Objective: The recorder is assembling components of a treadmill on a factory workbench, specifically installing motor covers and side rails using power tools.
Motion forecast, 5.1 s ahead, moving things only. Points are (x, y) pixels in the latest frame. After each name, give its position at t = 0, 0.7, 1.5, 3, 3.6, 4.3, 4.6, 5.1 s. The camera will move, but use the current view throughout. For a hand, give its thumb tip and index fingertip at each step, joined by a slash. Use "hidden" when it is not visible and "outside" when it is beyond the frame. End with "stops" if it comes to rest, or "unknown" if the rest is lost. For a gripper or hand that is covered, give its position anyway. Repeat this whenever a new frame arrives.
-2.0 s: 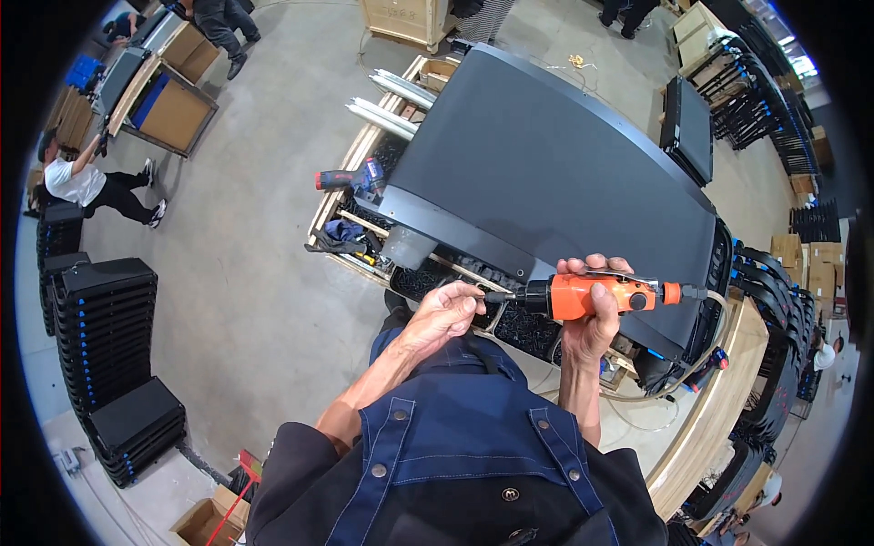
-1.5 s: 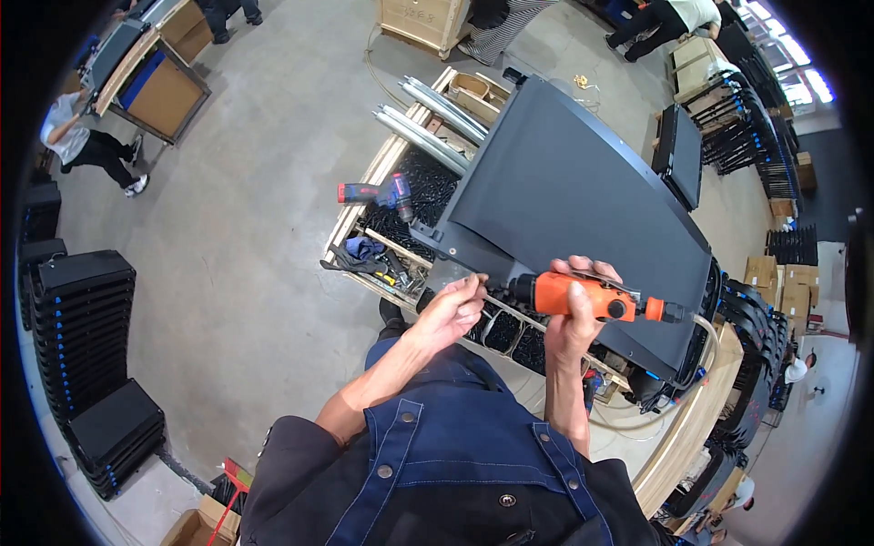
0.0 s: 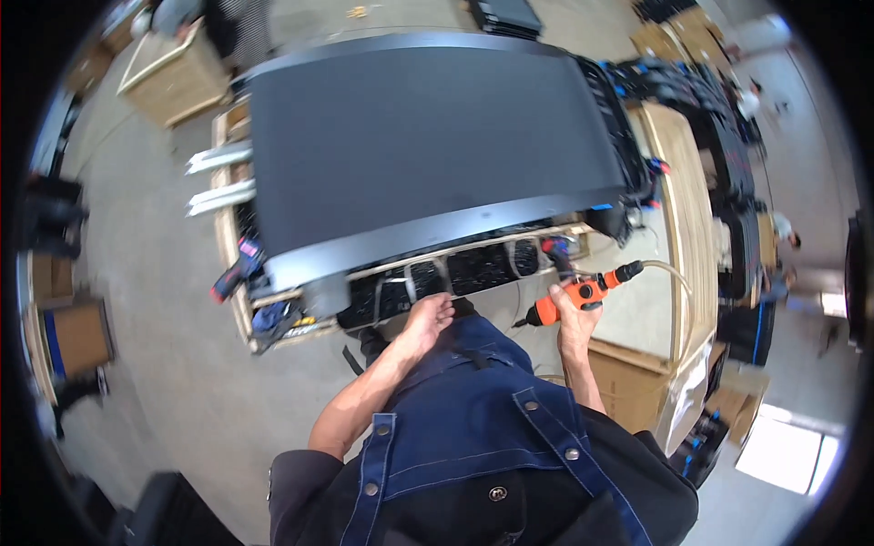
orange pneumatic screwdriver: (574, 296) (607, 236) (602, 236) (602, 236) (602, 236) (602, 236) hidden hidden
metal roller with black pulley: hidden hidden hidden (668, 171) (723, 197) (658, 221) (666, 204) (669, 222)
black rubber drive belt loop: hidden hidden hidden hidden hidden (586, 152) (663, 182) (678, 211)
left hand: (439, 294)/(446, 295) (454, 285)/(458, 289) (667, 261)/(662, 260) (664, 150)/(658, 147) (730, 193)/(711, 185) (665, 218)/(649, 217) (673, 203)/(650, 194) (667, 222)/(646, 210)
right hand: (554, 288)/(568, 282) (595, 240)/(599, 234) (679, 234)/(674, 230) (670, 194)/(666, 196) (666, 223)/(658, 221) (592, 156)/(588, 158) (669, 176)/(657, 171) (683, 219)/(675, 211)

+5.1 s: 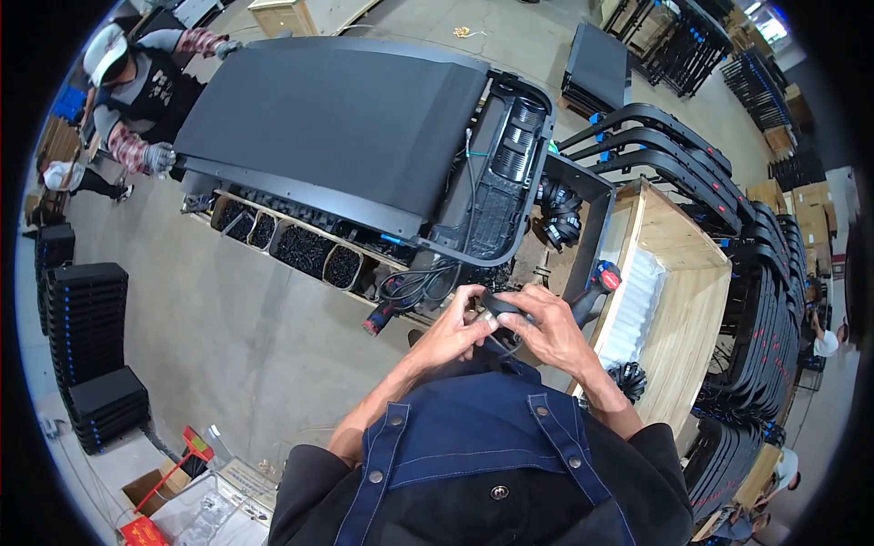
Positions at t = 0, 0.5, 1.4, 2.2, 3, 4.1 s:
metal roller with black pulley: (492, 319) (470, 289) (460, 49) (397, 229) (440, 239) (434, 234)
black rubber drive belt loop: (505, 306) (472, 275) (541, 62) (465, 60) (507, 80) (514, 70)
left hand: (495, 322)/(484, 290) (469, 285)/(460, 260) (439, 61)/(436, 56) (400, 248)/(395, 245) (445, 244)/(438, 244) (436, 240)/(424, 243)
right hand: (505, 323)/(502, 304) (485, 302)/(502, 276) (531, 44)/(532, 66) (460, 43)/(466, 59) (518, 77)/(520, 91) (534, 278)/(538, 273)

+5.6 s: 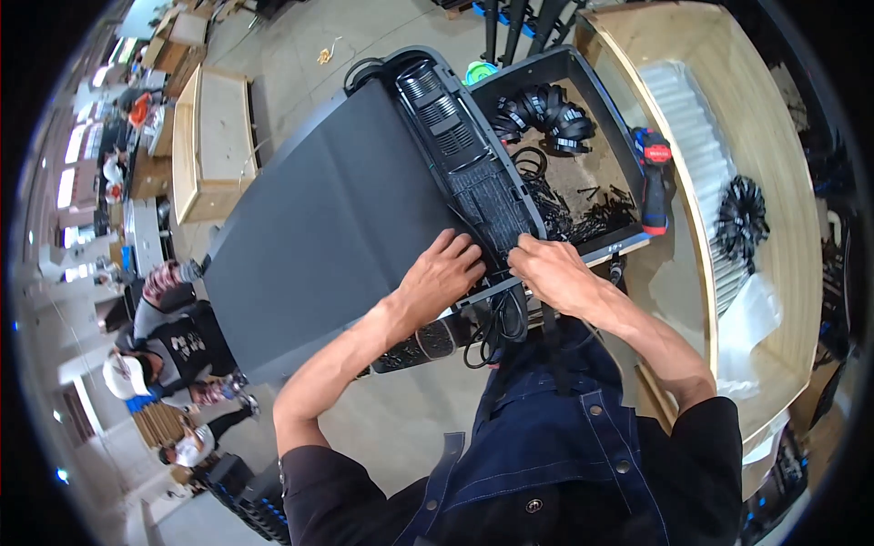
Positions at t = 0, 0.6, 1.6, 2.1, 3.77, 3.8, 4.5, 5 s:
blue and red cordless drill with long bit: (654, 167) (654, 167) (646, 154) (644, 268) (619, 220) (620, 220) (608, 225) (619, 224)
left hand: (467, 280)/(478, 265) (455, 285)/(473, 273) (464, 286)/(461, 280) (465, 290)/(464, 282) (467, 290)/(465, 283) (467, 290)/(465, 283) (457, 297)/(480, 270) (401, 278)/(381, 256)
right hand: (525, 274)/(522, 267) (505, 278)/(501, 272) (638, 178)/(654, 173) (634, 301)/(637, 269) (625, 260)/(607, 217) (625, 262)/(608, 221) (617, 265)/(610, 253) (616, 264)/(609, 240)

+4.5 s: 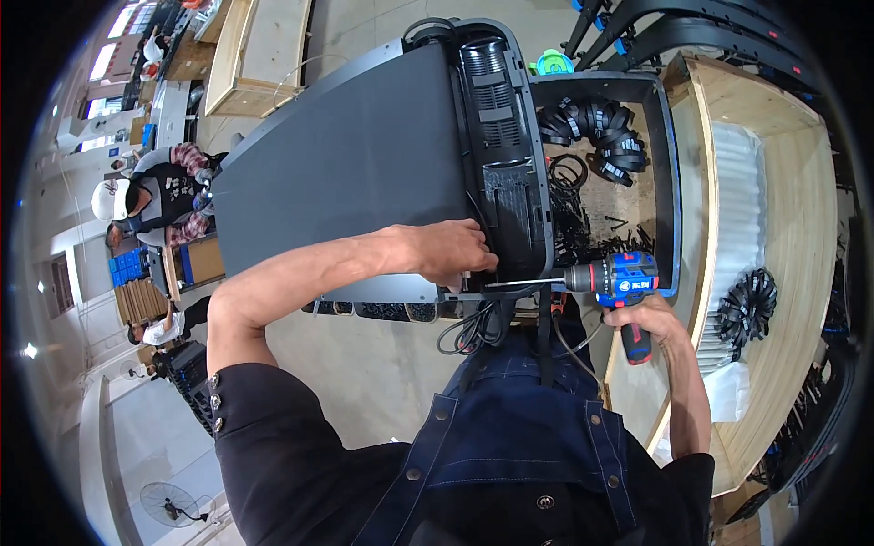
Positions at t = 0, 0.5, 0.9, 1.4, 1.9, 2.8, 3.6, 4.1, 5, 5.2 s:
blue and red cordless drill with long bit: (621, 281) (633, 279) (684, 282) (695, 245) (686, 246) stops
black treadmill deck: (376, 167) (376, 167) (376, 167) (376, 167) (376, 167) (280, 261) (417, 168) (411, 185) (360, 186) (360, 186)
left hand: (455, 287)/(486, 268) (409, 249)/(396, 222) (393, 255)/(384, 233) (404, 251)/(392, 230) (401, 283)/(385, 257) (179, 349)/(160, 349) (259, 98)/(261, 110) (278, 231)/(275, 213) (291, 260)/(283, 248) (287, 264)/(280, 255)
right hand: (612, 320)/(611, 305) (613, 314)/(617, 287) (657, 290)/(670, 271) (675, 254)/(694, 242) (462, 324)/(466, 309) (243, 413)/(252, 358) (443, 282)/(437, 270) (465, 333)/(464, 325) (357, 327)/(365, 313) (408, 327)/(421, 308)

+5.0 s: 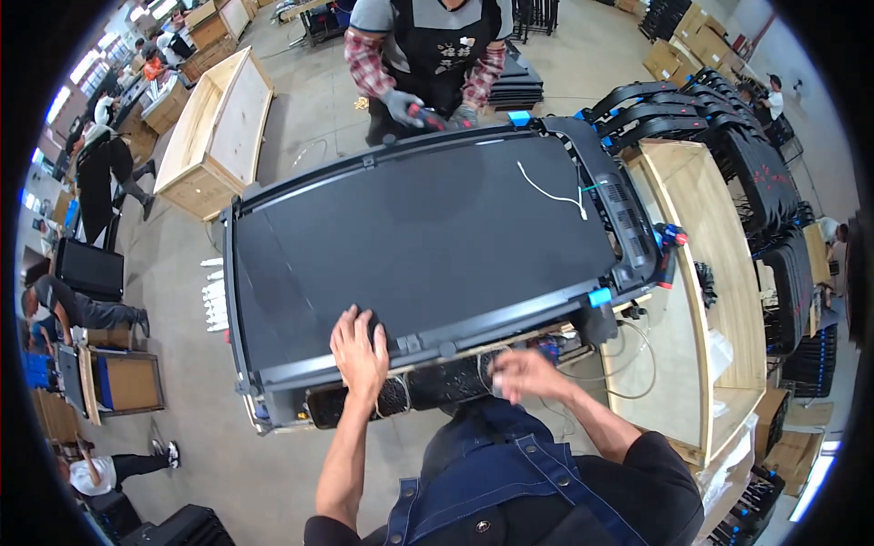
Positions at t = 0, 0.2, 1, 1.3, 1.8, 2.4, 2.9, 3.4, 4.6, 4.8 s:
blue and red cordless drill with short bit: (549, 351) (546, 369) (578, 384) (589, 382) (590, 374) (577, 353) (573, 348) (565, 322) (620, 320) (613, 309)
black L-shaped bracket: hidden (456, 253) (456, 253) (456, 253) (456, 253) (456, 253) (456, 253) (456, 253) (567, 288) (563, 287)
small black screw: hidden hidden hidden hidden hidden (523, 367) (526, 358) (515, 301) (580, 293) hidden
left hand: (378, 329)/(367, 314) (374, 334)/(363, 322) (497, 384)/(495, 378) (495, 382)/(492, 378) (495, 382)/(496, 375) (504, 368)/(513, 366) (502, 351)/(510, 353) (450, 267)/(438, 275) (558, 290)/(560, 282) (555, 289)/(555, 283)
right hand: (499, 378)/(492, 369) (547, 358)/(544, 343) (592, 381)/(582, 360) (602, 398)/(592, 386) (594, 393)/(589, 379) (583, 381)/(576, 369) (580, 373)/(574, 356) (572, 351)/(563, 329) (629, 340)/(624, 328) (628, 325)/(625, 310)

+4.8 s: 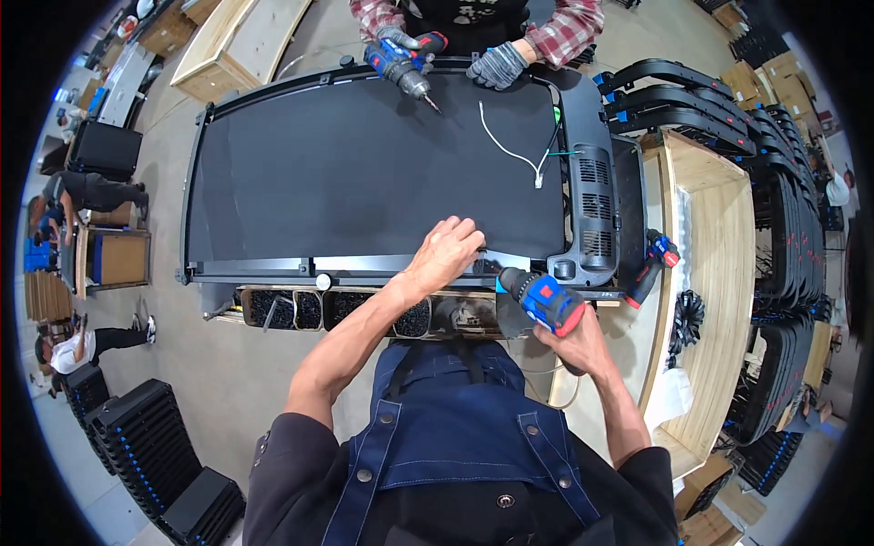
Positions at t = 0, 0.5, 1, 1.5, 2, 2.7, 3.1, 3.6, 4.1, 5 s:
blue and red cordless drill with short bit: (548, 302) (538, 276) (527, 281) (522, 271) (548, 307) (516, 347) (519, 345) (544, 330) (531, 291) (521, 307)
small black screw: hidden hidden hidden hidden hidden (446, 324) (449, 318) (483, 292) hidden hidden
left hand: (474, 253)/(474, 247) (475, 250)/(474, 247) (475, 255)/(476, 250) (467, 268)/(471, 257) (418, 322)/(419, 313) (427, 322)/(433, 316) (434, 316)/(441, 318) (468, 294)/(483, 296) (484, 286)/(500, 291) (427, 300)/(403, 274)
right hand: (541, 328)/(548, 310) (544, 307)/(551, 294) (539, 303)/(542, 281) (533, 296)/(541, 279) (547, 328)/(548, 302) (506, 374)/(509, 354) (506, 375)/(508, 355) (526, 358)/(533, 336) (533, 320)/(539, 296) (544, 322)/(520, 286)

